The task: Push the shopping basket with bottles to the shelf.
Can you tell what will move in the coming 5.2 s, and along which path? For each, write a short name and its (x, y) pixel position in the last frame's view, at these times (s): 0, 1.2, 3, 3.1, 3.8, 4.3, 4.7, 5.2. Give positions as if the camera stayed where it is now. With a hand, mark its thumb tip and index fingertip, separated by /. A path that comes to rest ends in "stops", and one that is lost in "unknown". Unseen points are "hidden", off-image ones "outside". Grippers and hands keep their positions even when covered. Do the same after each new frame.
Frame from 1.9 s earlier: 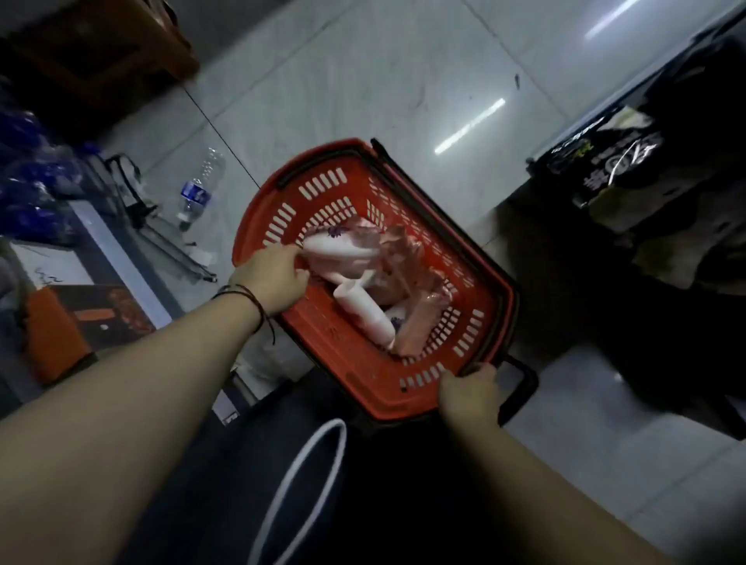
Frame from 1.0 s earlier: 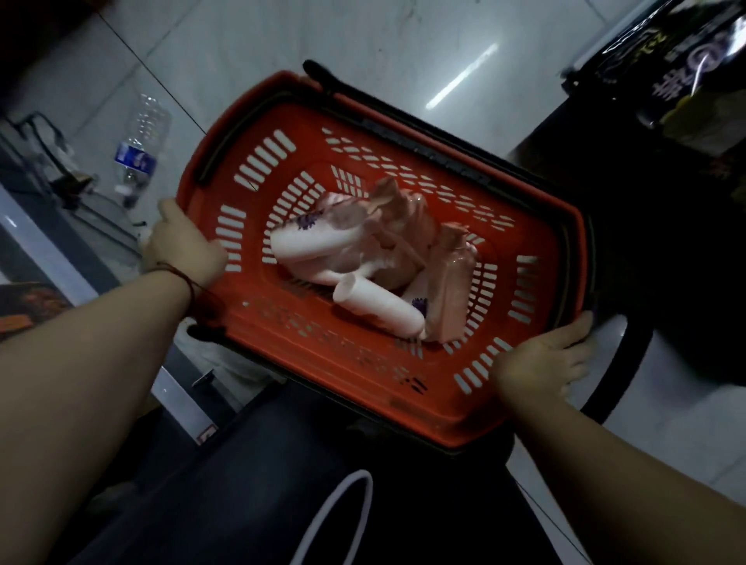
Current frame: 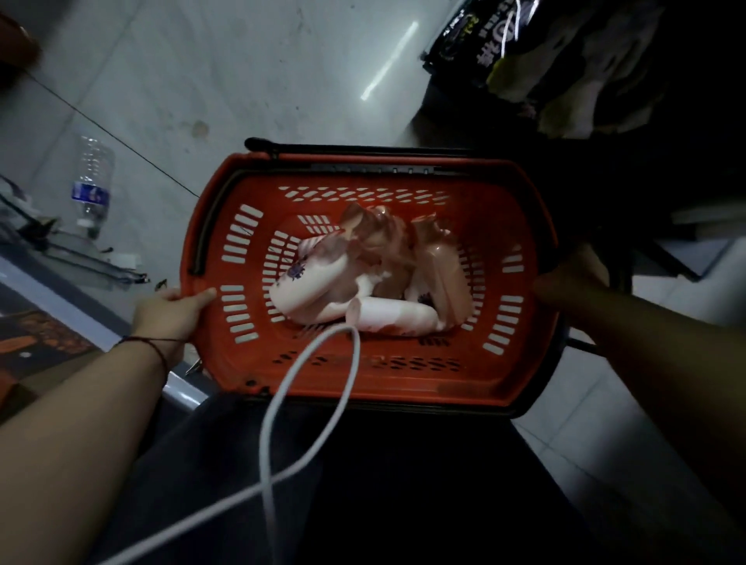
red shopping basket: (373, 280) (692, 404) outside outside outside outside outside outside
pink pump bottle: (375, 237) (694, 362) outside outside outside outside outside outside
pink pump bottle: (443, 274) (700, 401) outside outside outside outside outside outside
white handled bottle with purple label: (309, 277) (614, 372) outside outside outside outside outside outside
white handled bottle with red label: (332, 301) (634, 394) outside outside outside outside outside outside
white pump bottle with red label: (393, 316) (643, 416) outside outside outside outside outside outside
left hand: (218, 287)/(207, 289) (545, 365)/(535, 360) outside outside outside outside outside outside
right hand: (517, 268)/(555, 254) outside outside outside outside outside outside outside

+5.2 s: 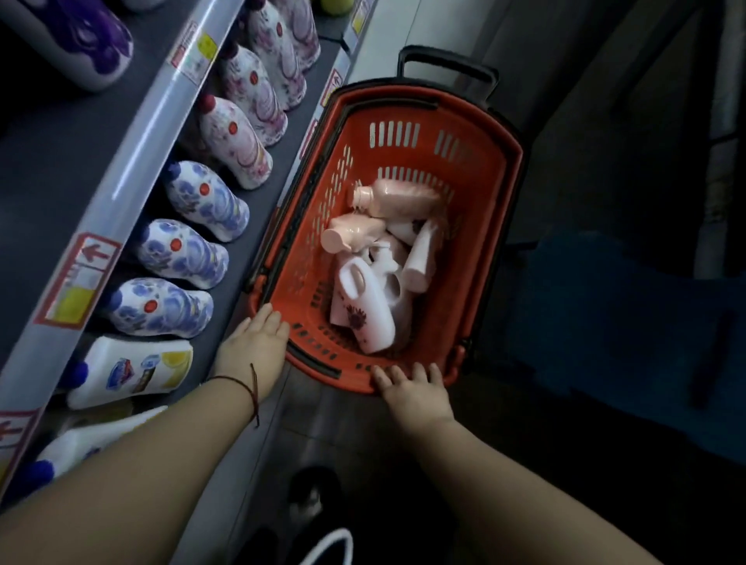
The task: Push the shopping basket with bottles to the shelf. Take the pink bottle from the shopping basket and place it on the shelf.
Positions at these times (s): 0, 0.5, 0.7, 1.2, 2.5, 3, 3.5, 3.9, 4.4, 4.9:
red shopping basket: (387, 239) (405, 145) (409, 132) (410, 124) (393, 144) stops
pink pump bottle: (352, 232) (372, 143) (375, 132) (375, 127) (360, 144) (356, 154) (387, 150) (392, 161) (345, 138) (325, 85)
pink pump bottle: (400, 198) (419, 113) (421, 101) (422, 94) (409, 122) stops
white handled bottle with purple label: (366, 305) (378, 220) (381, 208) (381, 204) (352, 209) (364, 217) (357, 209) (348, 218) (345, 208) (345, 208)
white handled bottle with red label: (393, 291) (403, 201) (404, 190) (405, 183) (377, 189) stops
white pump bottle with purple label: (340, 305) (350, 205) (352, 192) (353, 181) hidden hidden hidden hidden hidden hidden
white pump bottle with red label: (421, 256) (436, 181) (439, 173) (439, 168) (415, 186) stops
left hand: (279, 335)/(287, 313) (300, 233)/(312, 210) (303, 216)/(318, 199) (292, 194)/(320, 199) (347, 166)/(338, 155) (349, 163)/(349, 156) (356, 195)/(348, 192) (354, 200)/(340, 170) (353, 129)/(346, 133) (314, 69)/(293, 55)
right hand: (394, 387)/(378, 356) (406, 293)/(390, 267) (409, 282)/(393, 256) (407, 280)/(394, 261) (385, 152)/(347, 121) (367, 161)/(341, 140) (396, 157)/(349, 130) (408, 162)/(376, 161) (354, 146)/(333, 113) (339, 125)/(330, 85)

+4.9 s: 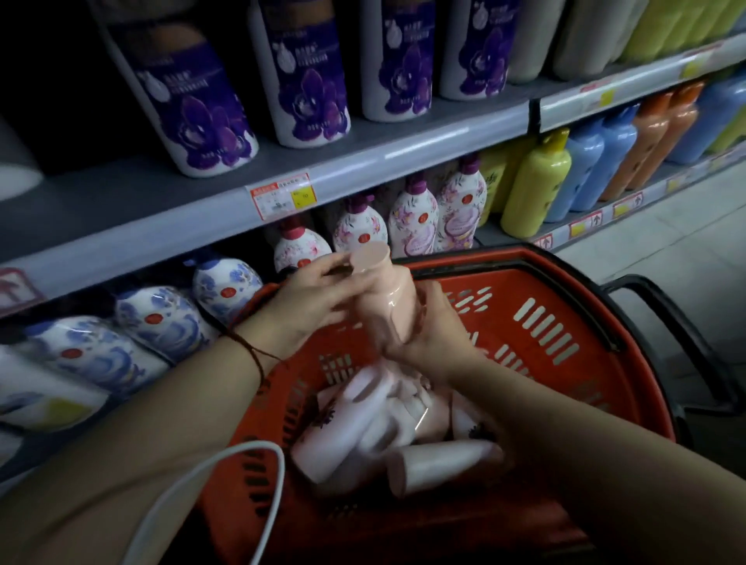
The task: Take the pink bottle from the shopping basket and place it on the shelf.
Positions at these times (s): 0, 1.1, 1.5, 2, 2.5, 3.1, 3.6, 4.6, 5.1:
pink pump bottle: (388, 301) hidden hidden outside outside hidden hidden outside outside
pink pump bottle: (484, 395) (484, 395) (484, 395) (484, 395) (484, 395) (484, 395) (443, 377) outside hidden

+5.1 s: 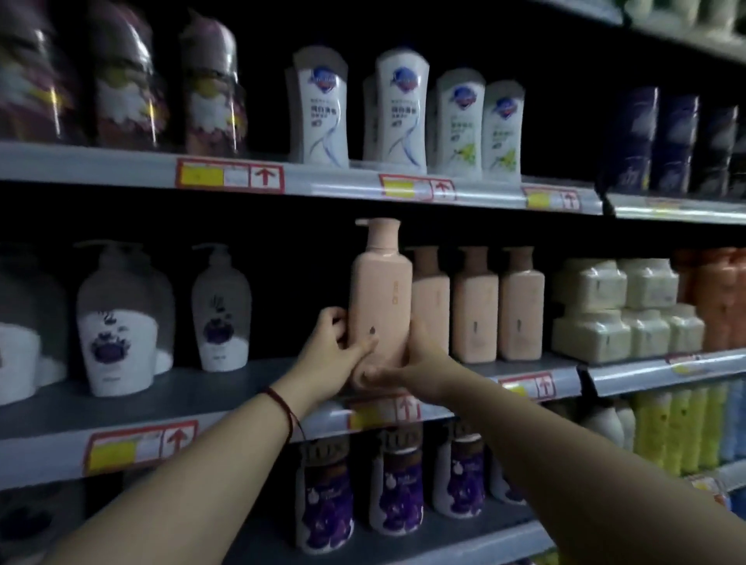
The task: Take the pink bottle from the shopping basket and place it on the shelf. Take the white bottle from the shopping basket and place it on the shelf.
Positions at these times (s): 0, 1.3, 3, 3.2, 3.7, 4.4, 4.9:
pink pump bottle: (380, 309) hidden hidden hidden (334, 355) stops
white handled bottle with purple label: outside outside outside outside outside outside (8, 545)
left hand: (373, 340)/(347, 312) outside outside outside outside outside outside
right hand: (354, 382)/(391, 320) outside outside outside outside outside/(77, 535) outside/(55, 546)

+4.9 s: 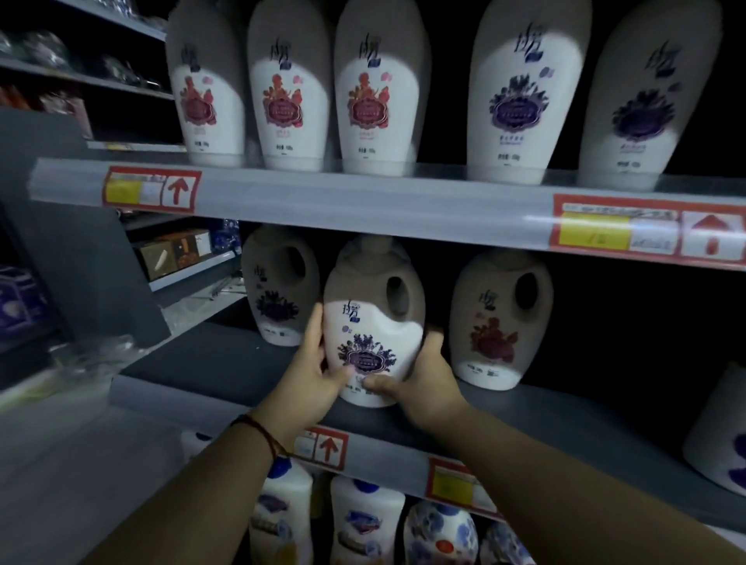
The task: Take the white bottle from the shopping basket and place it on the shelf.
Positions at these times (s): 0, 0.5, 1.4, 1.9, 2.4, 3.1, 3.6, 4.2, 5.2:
white handled bottle with purple label: (373, 326) (363, 323) (355, 329) stops
white handled bottle with red label: hidden hidden outside outside outside outside (626, 501) (514, 353) (500, 368)
left hand: (354, 367)/(324, 300) (355, 388)/(337, 325) outside outside outside outside (635, 430)/(585, 414) (509, 325)/(479, 321) outside
right hand: (364, 381)/(408, 344) (366, 389)/(413, 338) outside outside outside outside (677, 497)/(656, 373) (534, 349)/(558, 303) outside

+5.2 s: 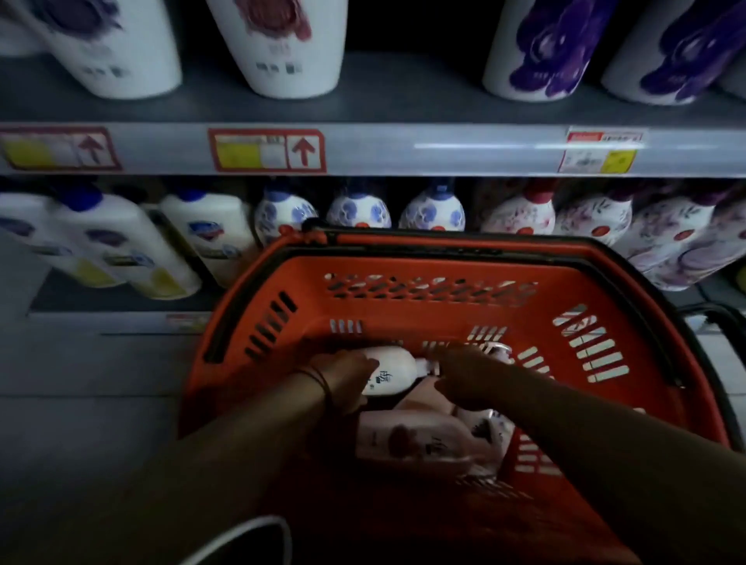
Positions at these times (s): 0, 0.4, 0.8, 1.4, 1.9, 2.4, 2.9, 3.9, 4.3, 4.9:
white pump bottle with purple label: (382, 370) (382, 372) (385, 380) (402, 348) (332, 247) hidden hidden hidden hidden hidden
white pump bottle with red label: (420, 443) (420, 443) (420, 443) (420, 443) (420, 443) (420, 443) (420, 443) (420, 443) (426, 443) (424, 367)
left hand: (364, 394)/(374, 360) (376, 395)/(365, 352) (376, 399)/(369, 362) (399, 370)/(394, 320) (308, 310)/(304, 183) unknown
right hand: (434, 379)/(424, 350) (425, 386)/(417, 356) (456, 370)/(449, 366) (404, 393)/(396, 367) (367, 254)/(370, 179) unknown

